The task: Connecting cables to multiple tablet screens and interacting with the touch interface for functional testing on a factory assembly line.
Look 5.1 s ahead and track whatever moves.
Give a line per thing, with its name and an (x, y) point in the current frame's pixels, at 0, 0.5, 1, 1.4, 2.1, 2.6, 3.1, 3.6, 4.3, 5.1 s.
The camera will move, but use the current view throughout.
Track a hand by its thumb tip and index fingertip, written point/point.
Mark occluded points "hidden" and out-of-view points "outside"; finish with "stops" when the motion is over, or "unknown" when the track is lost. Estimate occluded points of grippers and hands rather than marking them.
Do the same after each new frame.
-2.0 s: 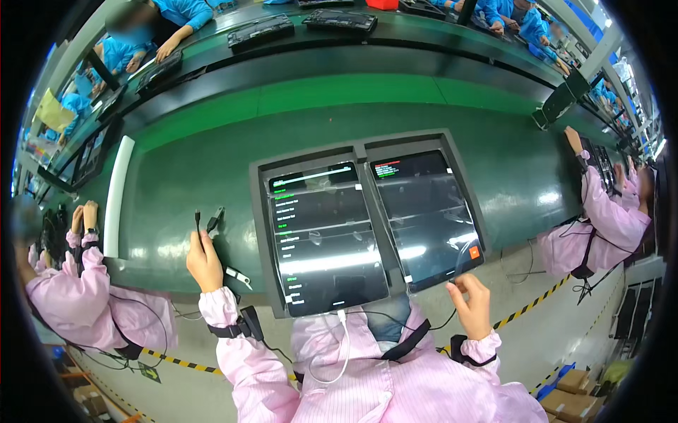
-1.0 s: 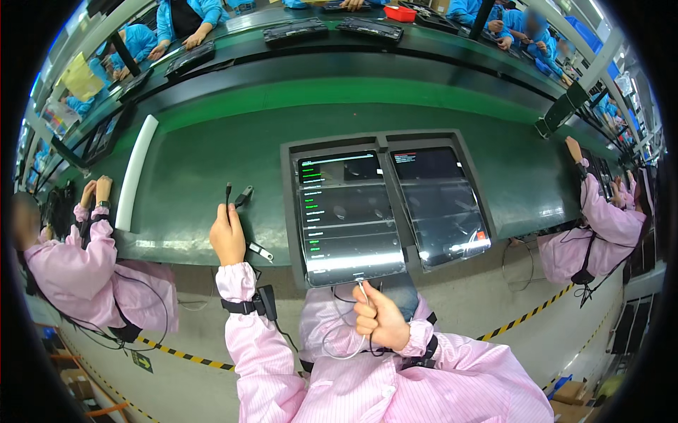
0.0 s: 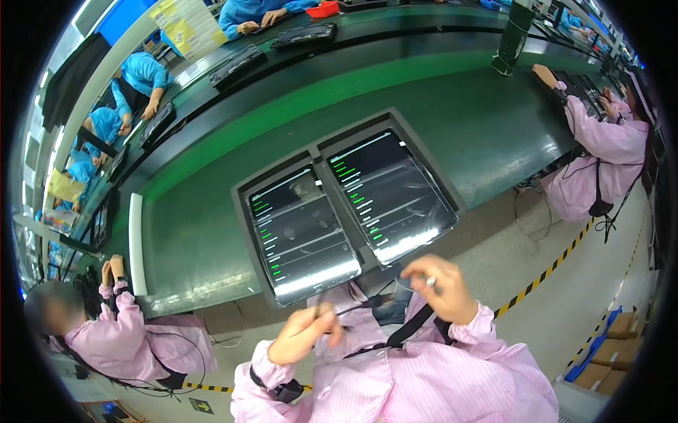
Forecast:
short white cable: (408, 286) (389, 276) (301, 278) (371, 325) (420, 300) (378, 325) (407, 296) (397, 283) (405, 284) (360, 305)
black USB adapter cable: (334, 310) (233, 328) (280, 340) (316, 327) (266, 277) (374, 291) (393, 275) (319, 137) (317, 137) (318, 335)
short black cable: hidden hidden hidden (370, 288) (394, 287) (405, 284) (414, 289) (402, 263) (410, 263) (400, 265)
left hand: (326, 315)/(332, 329) (226, 342)/(238, 352) (279, 350)/(286, 357) (325, 330)/(325, 328) (281, 287)/(285, 290) (379, 299)/(383, 298) (387, 293)/(397, 278) (336, 141)/(328, 140) (342, 144)/(333, 143) (282, 324)/(277, 312)
right hand: (408, 284)/(411, 272) (380, 248)/(374, 228) (297, 278)/(287, 263) (355, 335)/(342, 321) (404, 308)/(393, 310) (375, 323)/(365, 318) (430, 272)/(417, 277) (422, 257)/(409, 262) (439, 248)/(425, 255) (335, 303)/(337, 323)

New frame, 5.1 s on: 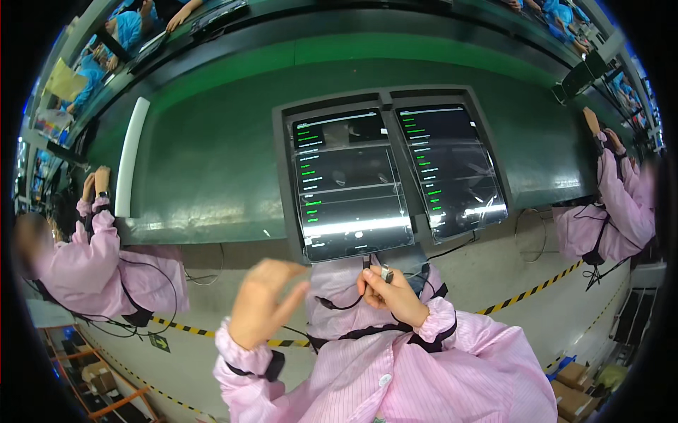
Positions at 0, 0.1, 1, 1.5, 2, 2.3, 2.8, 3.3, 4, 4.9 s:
short white cable: (386, 276) (382, 275) (425, 276) (427, 280) (438, 278) (429, 277) (439, 273) (461, 278) (532, 255) (517, 207)
black USB adapter cable: (347, 304) (358, 293) (352, 279) stops
left hand: (305, 283)/(301, 268) (282, 228)/(280, 217) (300, 178)/(284, 139) (305, 245)/(276, 204) (283, 232)/(272, 202) (286, 231)/(272, 201) (284, 230)/(271, 203) (283, 229)/(272, 203) (280, 222)/(271, 202) (277, 222)/(266, 205)
right hand: (367, 269)/(362, 292) (365, 268)/(359, 291) (406, 265)/(391, 282) (461, 248)/(459, 248) (470, 254)/(465, 245) (451, 243)/(452, 240) (479, 235)/(475, 236) (497, 273)/(480, 277) (541, 246)/(531, 252) (512, 190)/(497, 181)

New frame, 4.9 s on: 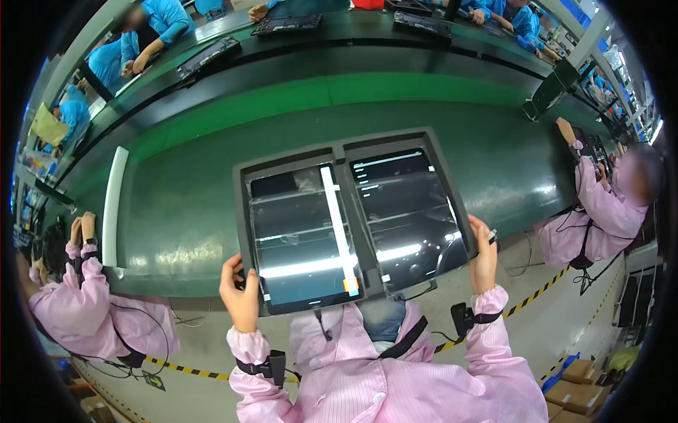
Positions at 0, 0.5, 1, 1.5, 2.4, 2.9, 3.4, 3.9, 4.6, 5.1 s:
short white cable: (490, 238) (447, 192) (456, 166) (454, 207) (457, 220) (451, 189) (440, 228) (404, 213) (466, 226) (458, 226)
left hand: (254, 272)/(243, 257) (232, 259)/(235, 256) (247, 262)/(238, 257) stops
right hand: (485, 222)/(469, 214) (437, 187)/(434, 186) (435, 156)/(431, 158) (413, 166)/(415, 164) (393, 187)/(379, 175) (412, 143)/(413, 152) (379, 217)/(382, 218) (385, 217)/(388, 211) (421, 170)/(420, 172) (397, 147)/(402, 148)

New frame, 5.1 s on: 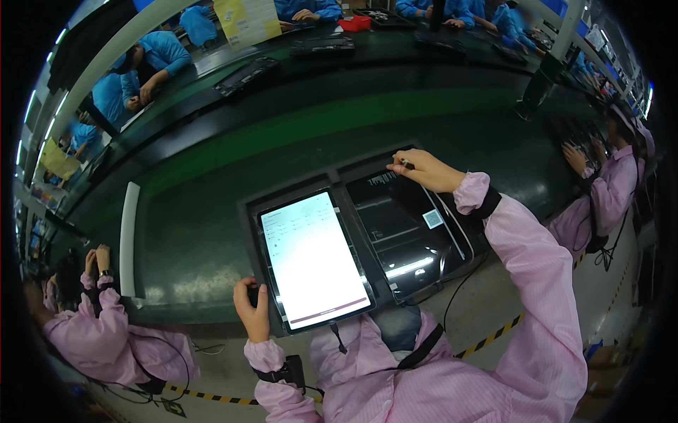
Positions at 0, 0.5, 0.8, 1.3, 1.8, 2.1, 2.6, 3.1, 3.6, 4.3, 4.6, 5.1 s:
short white cable: (462, 233) (464, 233) (462, 234) (460, 232) (465, 231) (455, 257) (444, 255) (439, 276) (475, 258) (473, 266) (466, 267) (434, 277)
left hand: (263, 288)/(254, 283) (262, 287)/(254, 282) (263, 287)/(255, 283) (263, 287)/(255, 282) (263, 287)/(254, 283) (263, 287)/(253, 282) (261, 286)/(252, 281) (260, 286)/(252, 282) (273, 294)/(251, 276) (312, 313)/(256, 274) (307, 309)/(256, 274) (296, 300)/(261, 275)
right hand: (395, 166)/(401, 166) (402, 157)/(404, 161) (382, 185)/(378, 183) (388, 175)/(386, 173) (407, 183)/(406, 187) (417, 240)/(408, 236) (422, 253)/(423, 253) (419, 280)/(407, 275) (483, 220)/(470, 230) (454, 256)/(450, 256) (458, 245)/(454, 248) (411, 270)/(405, 263)

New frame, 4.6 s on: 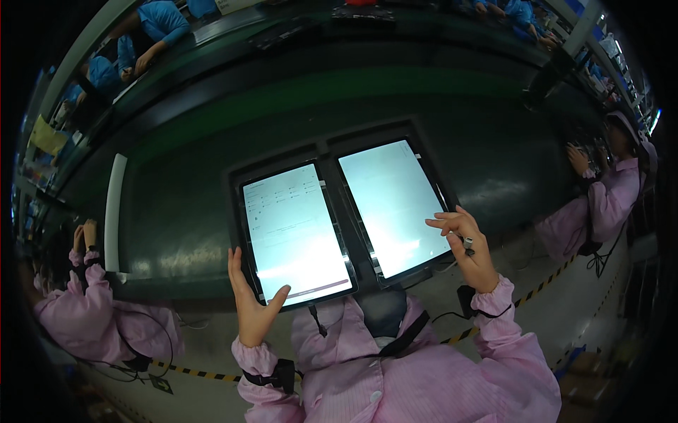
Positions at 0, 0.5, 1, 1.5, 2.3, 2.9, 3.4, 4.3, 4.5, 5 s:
short white cable: (458, 257) (422, 265) (447, 259) (455, 251) (450, 255) (465, 235) (460, 227) (464, 228) (472, 227) (433, 286)
left hand: (287, 288)/(236, 250) (277, 279)/(241, 250) (320, 267)/(305, 234) (322, 271)/(304, 230) (226, 262)/(217, 247) (244, 244)/(226, 231) (244, 243)/(226, 230) (242, 248)/(225, 235) (225, 252)/(219, 245) (316, 313)/(306, 316)
right hand: (451, 232)/(446, 235) (399, 255)/(392, 246) (430, 238)/(422, 231) (442, 231)/(434, 220) (446, 211)/(433, 215) (474, 170)/(470, 183) (469, 167)/(465, 181) (470, 174)/(467, 188) (498, 177)/(487, 186) (444, 266)/(433, 275)

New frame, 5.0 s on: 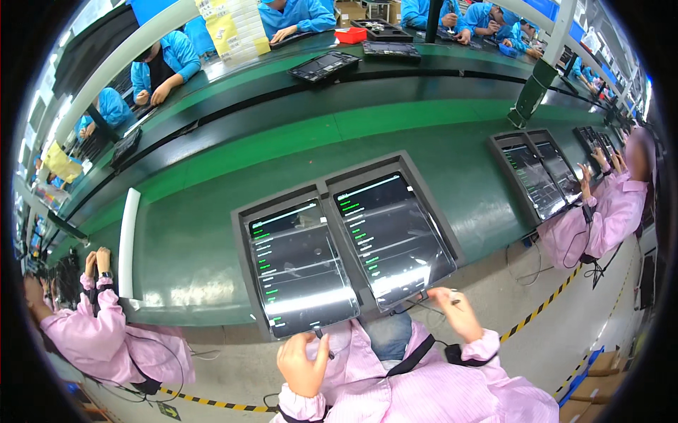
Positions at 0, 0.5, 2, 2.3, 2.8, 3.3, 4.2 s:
gray foam tray with two tablets: (538, 174) (538, 174) (538, 174) (526, 178) (419, 213) (352, 233) (352, 233)
short white cable: (434, 308) (409, 331) (469, 328) (470, 345) (449, 331) (342, 344) (371, 332)
black USB adapter cable: (322, 342) (317, 332) (446, 208) (470, 172) (317, 208) (305, 357) (251, 197)
short black cable: (411, 305) (424, 303) (465, 308) (465, 349) (447, 316) (357, 350) hidden
left hand: (324, 337)/(314, 340) (319, 328)/(318, 336) (466, 159)/(453, 167) (480, 176)/(454, 165) (326, 212)/(310, 201) (323, 342)/(339, 349) (268, 199)/(269, 193)
right hand: (444, 288)/(435, 297) (429, 285)/(423, 304) (492, 290)/(479, 309) (498, 317)/(483, 330) (456, 303)/(442, 317) (340, 338)/(329, 345) (326, 321)/(320, 333)

